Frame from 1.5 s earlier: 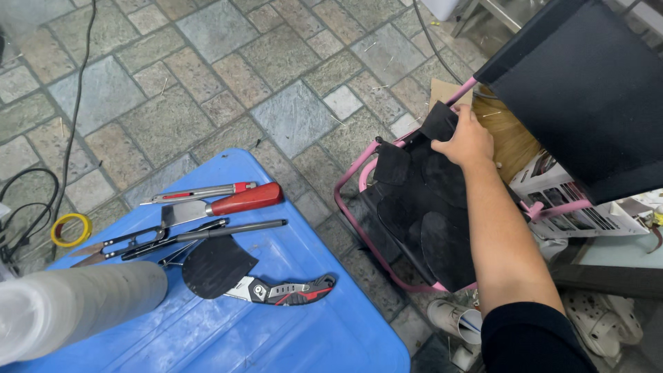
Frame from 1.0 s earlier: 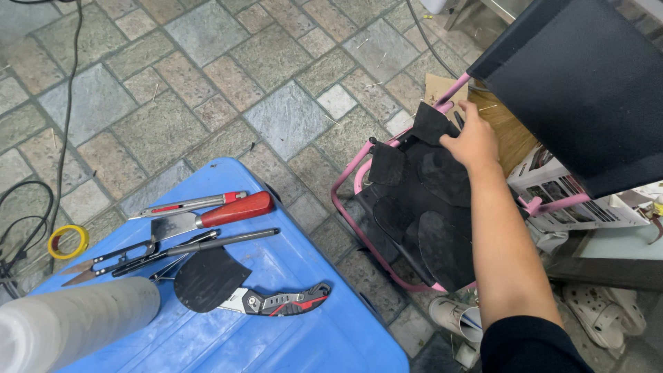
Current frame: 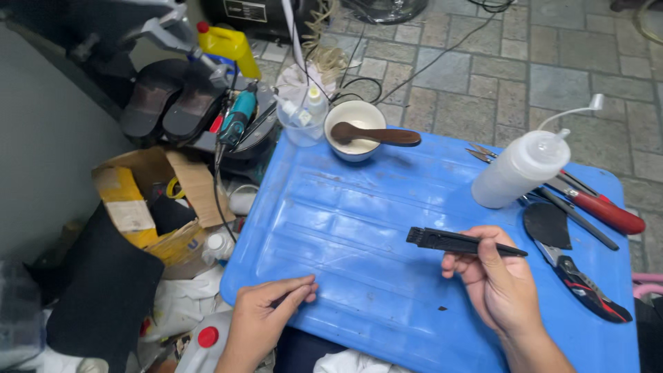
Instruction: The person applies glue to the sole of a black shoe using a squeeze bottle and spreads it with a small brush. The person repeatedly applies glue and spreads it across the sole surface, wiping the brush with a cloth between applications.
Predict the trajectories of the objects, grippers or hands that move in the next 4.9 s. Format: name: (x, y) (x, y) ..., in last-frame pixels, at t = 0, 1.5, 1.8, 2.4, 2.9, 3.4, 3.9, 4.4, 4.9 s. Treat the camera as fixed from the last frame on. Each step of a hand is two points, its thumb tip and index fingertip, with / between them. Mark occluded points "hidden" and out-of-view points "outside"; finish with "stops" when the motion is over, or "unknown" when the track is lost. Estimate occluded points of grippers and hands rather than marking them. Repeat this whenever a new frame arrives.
small black brush: (464, 243) (372, 276) (382, 278) (419, 263) (426, 264) hidden hidden hidden hidden
small white cup: hidden (447, 252) (439, 267) (422, 270) (423, 270) (429, 265) (430, 266) (421, 258) (426, 258)
left hand: (303, 291)/(309, 282) (366, 284)/(362, 274) (374, 284)/(375, 271) (409, 282)/(421, 262) (418, 278)/(428, 259) (417, 273)/(415, 272) (421, 267)/(418, 266) (418, 270)/(416, 268) (426, 265)/(423, 266)
right hand: (493, 238)/(469, 235) (424, 259)/(460, 241) (426, 283)/(443, 245) (403, 283)/(430, 244) (400, 282)/(431, 244) (409, 270)/(437, 247) (406, 272)/(438, 253) (413, 267)/(433, 249) (414, 267)/(441, 247)

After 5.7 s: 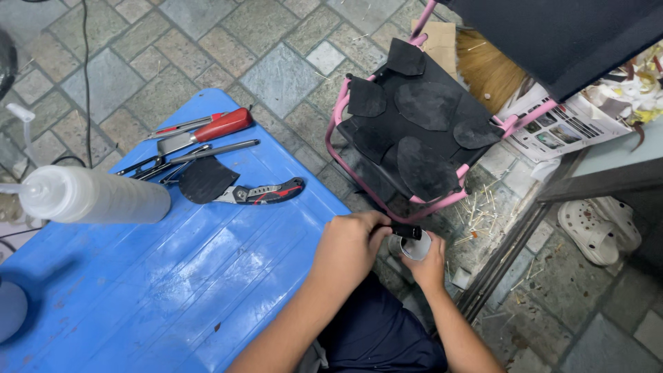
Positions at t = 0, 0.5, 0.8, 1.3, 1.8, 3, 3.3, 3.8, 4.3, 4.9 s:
small black brush: (399, 230) (265, 267) (154, 336) (121, 356) (168, 305) (154, 299) (160, 284) (165, 276) (160, 266) (144, 255)
small white cup: (415, 245) (413, 258) (413, 258) hidden hidden hidden hidden hidden hidden hidden
white cloth: hidden outside outside outside outside outside outside outside (190, 350) (174, 357)
left hand: (388, 231)/(384, 222) (231, 287)/(233, 279) (124, 364)/(127, 356) outside outside (90, 349)/(83, 345) (94, 335)/(108, 330) (106, 326)/(136, 325) (103, 314)/(118, 305) (136, 338)/(73, 334)
right hand: (403, 254)/(429, 231) (413, 277)/(438, 253) (380, 266)/(368, 253) (120, 368)/(124, 352) (167, 281)/(160, 286) (154, 303)/(164, 306) (159, 277)/(169, 286) (162, 261)/(174, 270) (159, 264)/(164, 271) (150, 261)/(156, 254)

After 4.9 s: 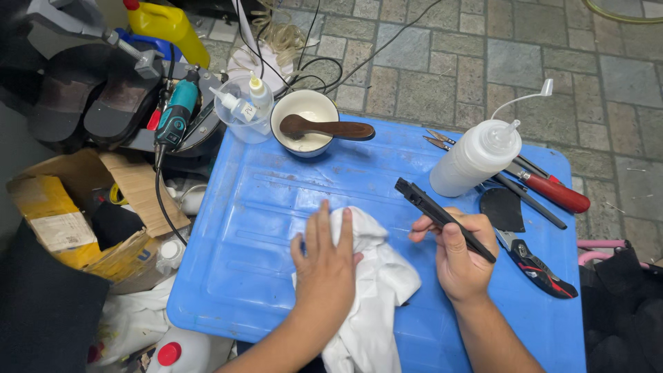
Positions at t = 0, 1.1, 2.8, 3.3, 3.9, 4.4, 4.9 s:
small black brush: (444, 219) (448, 219) (403, 241) (458, 250) (473, 261) (484, 264) (493, 262)
white cloth: (365, 290) outside hidden hidden (365, 372) stops
black leather shoe: (122, 95) (122, 95) (73, 94) (117, 202) (358, 252) (366, 253) (364, 254)
left hand: (354, 249)/(338, 209) outside (105, 127)/(55, 121) (144, 261)/(71, 232) (301, 287)/(296, 222) (303, 273)/(289, 202) (232, 249)/(235, 232)
right hand: (452, 229)/(448, 225) (450, 224)/(452, 226) (429, 205)/(425, 219) (469, 213)/(449, 232) (479, 226)/(467, 245) (498, 232)/(482, 250) (521, 230)/(490, 245)

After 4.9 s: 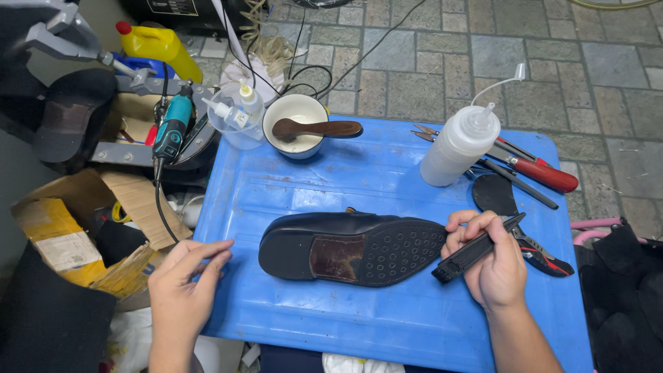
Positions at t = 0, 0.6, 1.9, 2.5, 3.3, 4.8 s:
small black brush: (477, 250) (477, 246) (454, 246) (475, 237) (480, 240) (472, 317)
black leather shoe: (352, 250) (352, 250) (344, 270) (338, 283) stops
translucent glue squeeze bottle: (460, 146) (460, 146) (460, 146) (460, 146) (460, 146) (487, 261)
left hand: (225, 254)/(227, 237) (247, 220)/(250, 211) (336, 234)/(342, 224) (345, 253)/(344, 239) (345, 236)/(339, 235) outside/(329, 372)
right hand: (500, 217)/(472, 233) (493, 215)/(473, 224) (471, 215)/(437, 216) (473, 235)/(466, 221) (472, 235)/(470, 226) (534, 245)/(470, 228)

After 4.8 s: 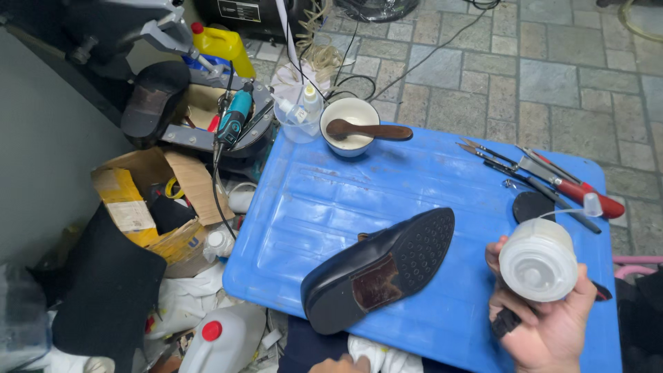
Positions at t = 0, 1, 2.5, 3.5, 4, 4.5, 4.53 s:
small black brush: (510, 320) (550, 369) (546, 362) (550, 364) (546, 357) (523, 329) (523, 327)
white cloth: (383, 355) (470, 360) (468, 356) (472, 352) (405, 365) (392, 367) (394, 367)
translucent glue squeeze bottle: (539, 259) (554, 326) (552, 318) (556, 316) (555, 306) (535, 279) (536, 277)
left hand: (356, 366)/(351, 361) (454, 291)/(464, 300) (484, 313)/(484, 291) (463, 296)/(461, 281) outside outside/(394, 363) outside/(394, 366)
right hand: (584, 260)/(517, 236) (586, 341)/(549, 324) (577, 329)/(539, 314) (591, 331)/(548, 313) (597, 319)/(558, 303) (580, 287)/(535, 267) (581, 285)/(535, 264)

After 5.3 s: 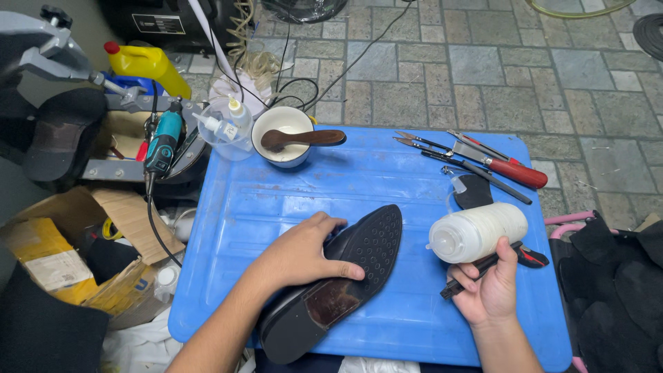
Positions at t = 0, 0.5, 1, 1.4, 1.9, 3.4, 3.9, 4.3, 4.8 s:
small black brush: (477, 271) (470, 240) (469, 253) (481, 270) (489, 274) (492, 278) (493, 286) (493, 291) (492, 301)
black leather shoe: (334, 284) (335, 284) (361, 293) (366, 311) stops
translucent glue squeeze bottle: (478, 232) (472, 202) (475, 215) (490, 232) (490, 239) (493, 243) (491, 250) (488, 256) (482, 265)
left hand: (362, 274)/(346, 223) (353, 263)/(366, 230) (352, 314)/(360, 256) (348, 348)/(349, 243) (324, 310)/(353, 248) stops
right hand: (508, 236)/(473, 228) (495, 208)/(466, 200) (510, 224)/(461, 209) (499, 248)/(467, 219) (477, 253)/(468, 209) (476, 254)/(481, 213) (474, 265)/(474, 222) (473, 271)/(471, 227) (466, 281)/(465, 233)

